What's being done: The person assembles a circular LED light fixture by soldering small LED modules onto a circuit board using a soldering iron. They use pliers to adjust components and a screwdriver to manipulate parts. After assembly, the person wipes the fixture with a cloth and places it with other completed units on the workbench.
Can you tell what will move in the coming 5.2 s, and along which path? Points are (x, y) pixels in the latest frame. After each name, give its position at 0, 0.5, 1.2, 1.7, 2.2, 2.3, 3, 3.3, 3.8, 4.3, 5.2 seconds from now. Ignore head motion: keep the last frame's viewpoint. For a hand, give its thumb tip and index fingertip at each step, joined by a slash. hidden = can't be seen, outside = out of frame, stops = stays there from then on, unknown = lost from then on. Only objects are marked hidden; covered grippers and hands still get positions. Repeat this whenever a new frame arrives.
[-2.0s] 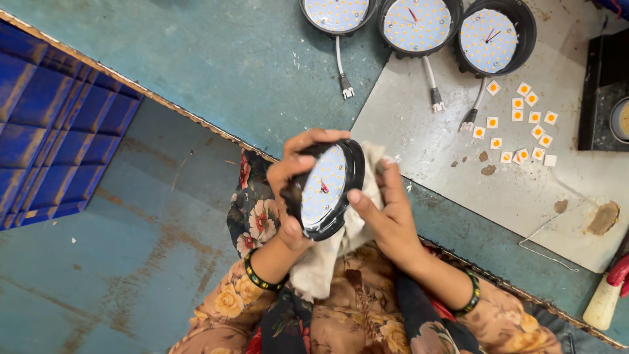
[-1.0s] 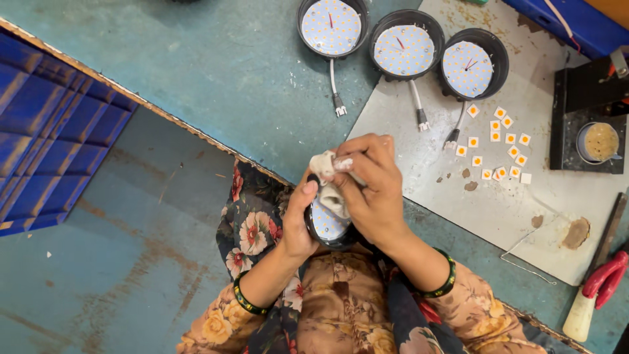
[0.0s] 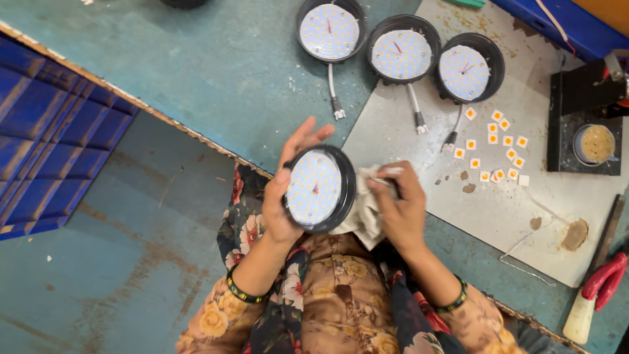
round black LED light fixture: (318, 189) (333, 172) (307, 148) (222, 34) (203, 0) stops
plain cream wiping cloth: (366, 206) (326, 215) (364, 207) (376, 194) (400, 178) (383, 175) (387, 182) (365, 193) (356, 163) (314, 182) (318, 164)
left hand: (284, 171)/(313, 120) (313, 166)/(325, 122) (265, 114)/(307, 89) (210, 23)/outside (339, 196)/(346, 183) (327, 193)/(333, 186) (370, 251)/(392, 232) (334, 224)/(325, 165) (371, 228)/(376, 156) (240, 154)/(272, 158) (283, 147)/(320, 116)
right hand: (369, 177)/(378, 174) (333, 207)/(328, 206) (400, 193)/(410, 191) (433, 171)/(438, 152) (477, 174)/(473, 142) (477, 186)/(492, 149) (430, 179)/(411, 164) (425, 175)/(369, 161) (399, 222)/(404, 134) (325, 287)/(299, 211) (355, 202)/(366, 152)

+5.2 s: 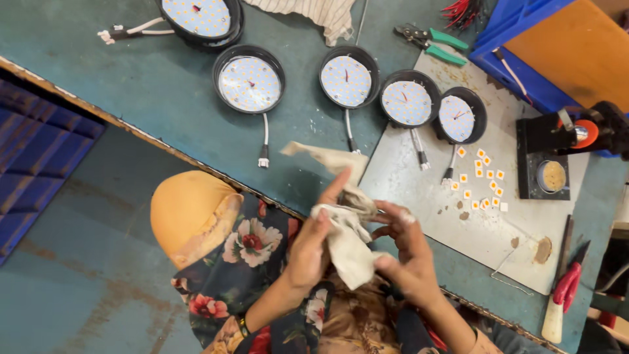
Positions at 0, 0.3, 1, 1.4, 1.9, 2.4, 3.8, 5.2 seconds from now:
plain cream wiping cloth: (344, 221) (385, 223) (381, 200) (347, 221) (411, 201) (358, 188) (387, 224) (460, 250)
left hand: (316, 209)/(344, 175) (275, 182)/(327, 157) (365, 261)/(383, 186) (427, 308)/(424, 224) (327, 202)/(369, 168) (326, 204)/(348, 192) (386, 298)/(392, 245) outside/(461, 252)
right hand: (381, 259)/(385, 207) (443, 204)/(449, 193) (363, 235)/(378, 194) (385, 253)/(378, 235) (470, 195)/(457, 176) (374, 309)/(352, 223) (368, 280)/(356, 247) (481, 252)/(476, 213)

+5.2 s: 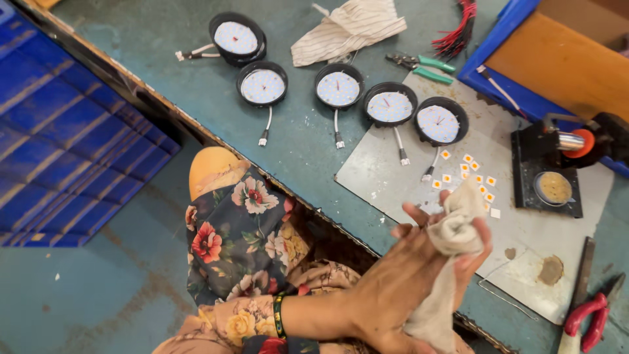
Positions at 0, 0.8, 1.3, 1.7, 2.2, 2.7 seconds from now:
plain cream wiping cloth: (450, 251) (435, 219) (412, 169) (404, 216) (459, 5) (468, 28)
left hand: (433, 353)/(442, 242) (357, 168)/(425, 174) (428, 257)/(433, 206) (367, 171)/(381, 185) outside (462, 155)/(502, 93)
right hand: (467, 250)/(467, 217) (478, 206)/(451, 179) (444, 231)/(433, 182) (373, 263)/(369, 210) (437, 241)/(435, 223) (455, 250)/(457, 235)

